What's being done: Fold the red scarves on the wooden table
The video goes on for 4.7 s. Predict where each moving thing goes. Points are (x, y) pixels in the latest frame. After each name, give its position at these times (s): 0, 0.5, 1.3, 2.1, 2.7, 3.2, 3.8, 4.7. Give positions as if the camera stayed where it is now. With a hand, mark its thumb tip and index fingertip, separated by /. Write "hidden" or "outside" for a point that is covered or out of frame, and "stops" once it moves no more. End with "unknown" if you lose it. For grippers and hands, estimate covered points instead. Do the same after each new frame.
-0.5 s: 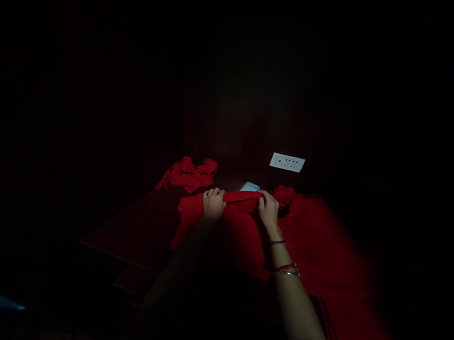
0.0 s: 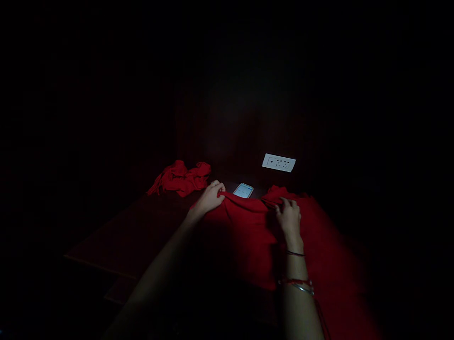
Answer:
red fringed scarf: (250, 231) (240, 242) (239, 241) (237, 243) (242, 211) (249, 245) (240, 243) (240, 234)
left hand: (220, 195)/(223, 194) (228, 214)/(233, 210) (231, 219)/(241, 210) (233, 211)/(232, 212) (183, 175)/(189, 175) (213, 222)/(213, 214) (211, 223)/(219, 212) (190, 220)/(195, 214)
right hand: (275, 206)/(277, 200) (246, 211)/(242, 210) (248, 212)/(247, 205) (242, 212)/(240, 211) (301, 180)/(296, 181) (276, 224)/(277, 218) (244, 244)/(232, 237) (287, 198)/(283, 196)

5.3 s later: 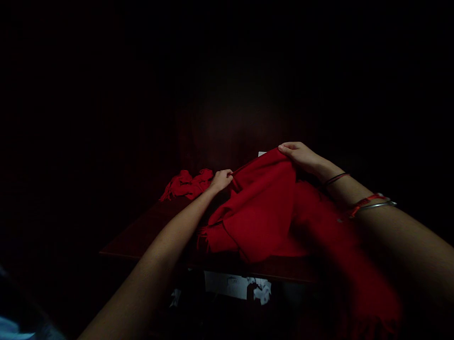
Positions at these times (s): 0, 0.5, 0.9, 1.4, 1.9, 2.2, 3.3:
red fringed scarf: (259, 206) (249, 192) (235, 206) (217, 225) (238, 213) (245, 221) (233, 188)
left hand: (232, 178)/(235, 178) (167, 148)/(169, 145) unknown
right hand: (275, 147)/(277, 154) (301, 146)/(300, 152) unknown

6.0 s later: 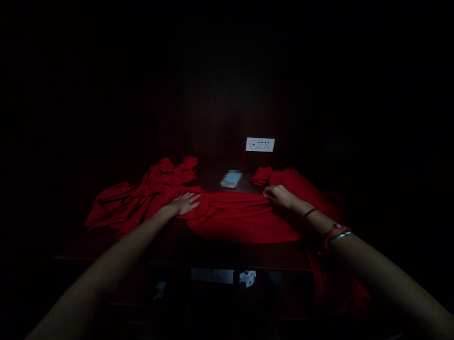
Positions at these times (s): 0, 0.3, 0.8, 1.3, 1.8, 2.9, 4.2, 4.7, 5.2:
red fringed scarf: (227, 215) (223, 214) (223, 205) (228, 207) (216, 208) (240, 200) (239, 196) (224, 206) (234, 213)
left hand: (198, 203)/(199, 195) (200, 194)/(196, 194) (205, 199)/(203, 195) (217, 202)/(215, 193) (244, 206)/(240, 196) (215, 182)/(227, 175) (221, 167)/(223, 165) (188, 197)/(192, 199) (246, 196)/(246, 193)
right hand: (265, 194)/(265, 197) (259, 202)/(257, 188) (267, 194)/(266, 190) (276, 191)/(271, 186) (274, 199)/(272, 200) (328, 157)/(328, 152) (303, 158)/(303, 156) (313, 216)/(312, 217) unknown

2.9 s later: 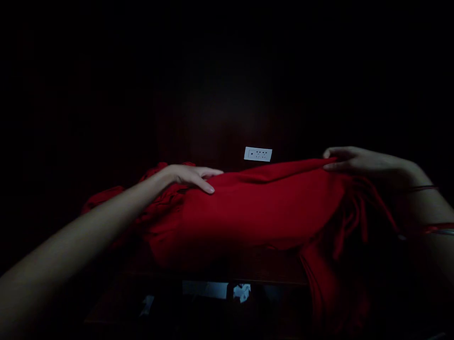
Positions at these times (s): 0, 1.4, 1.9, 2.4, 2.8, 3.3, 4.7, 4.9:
red fringed scarf: (238, 210) (235, 205) (220, 215) (230, 222) (240, 209) (227, 214) (228, 188) (233, 182)
left hand: (214, 191)/(225, 184) (219, 175)/(221, 173) (184, 205)/(188, 207) (243, 205)/(243, 202) (245, 193)/(247, 191) (231, 191)/(230, 192) (231, 155)/(227, 160) (232, 148)/(226, 155)
right hand: (324, 170)/(323, 166) (299, 169)/(299, 168) (309, 228)/(308, 229) unknown

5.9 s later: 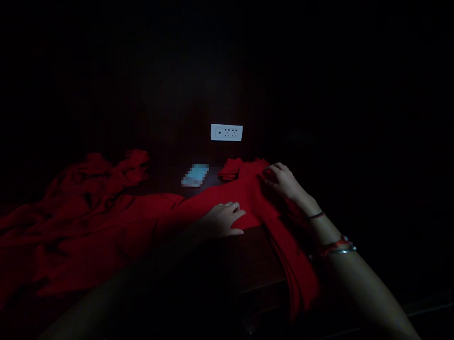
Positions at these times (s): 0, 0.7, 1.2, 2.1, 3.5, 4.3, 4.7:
red fringed scarf: (181, 215) (168, 220) (170, 218) (167, 220) (200, 244) (207, 213) (211, 216)
left hand: (242, 224)/(245, 210) (227, 215)/(240, 209) (232, 212)/(236, 213) (235, 217)/(236, 211) (258, 196)/(256, 185) (227, 160)/(230, 162) (214, 186)/(221, 181)
right hand: (266, 180)/(264, 172) (261, 213)/(256, 208) (267, 207)/(266, 207) (263, 210)/(259, 208) (270, 178)/(271, 169) (272, 184)/(261, 181) (293, 152)/(276, 149)

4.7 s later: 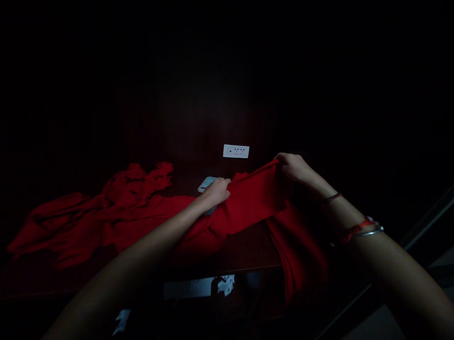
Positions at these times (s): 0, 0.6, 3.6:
red fringed scarf: (223, 212) (226, 196) (212, 217)
left hand: (226, 190)/(231, 187) (219, 195)/(224, 194) (192, 226)/(193, 223)
right hand: (284, 167)/(272, 165) (300, 139)/(296, 138) (310, 152)/(307, 150)

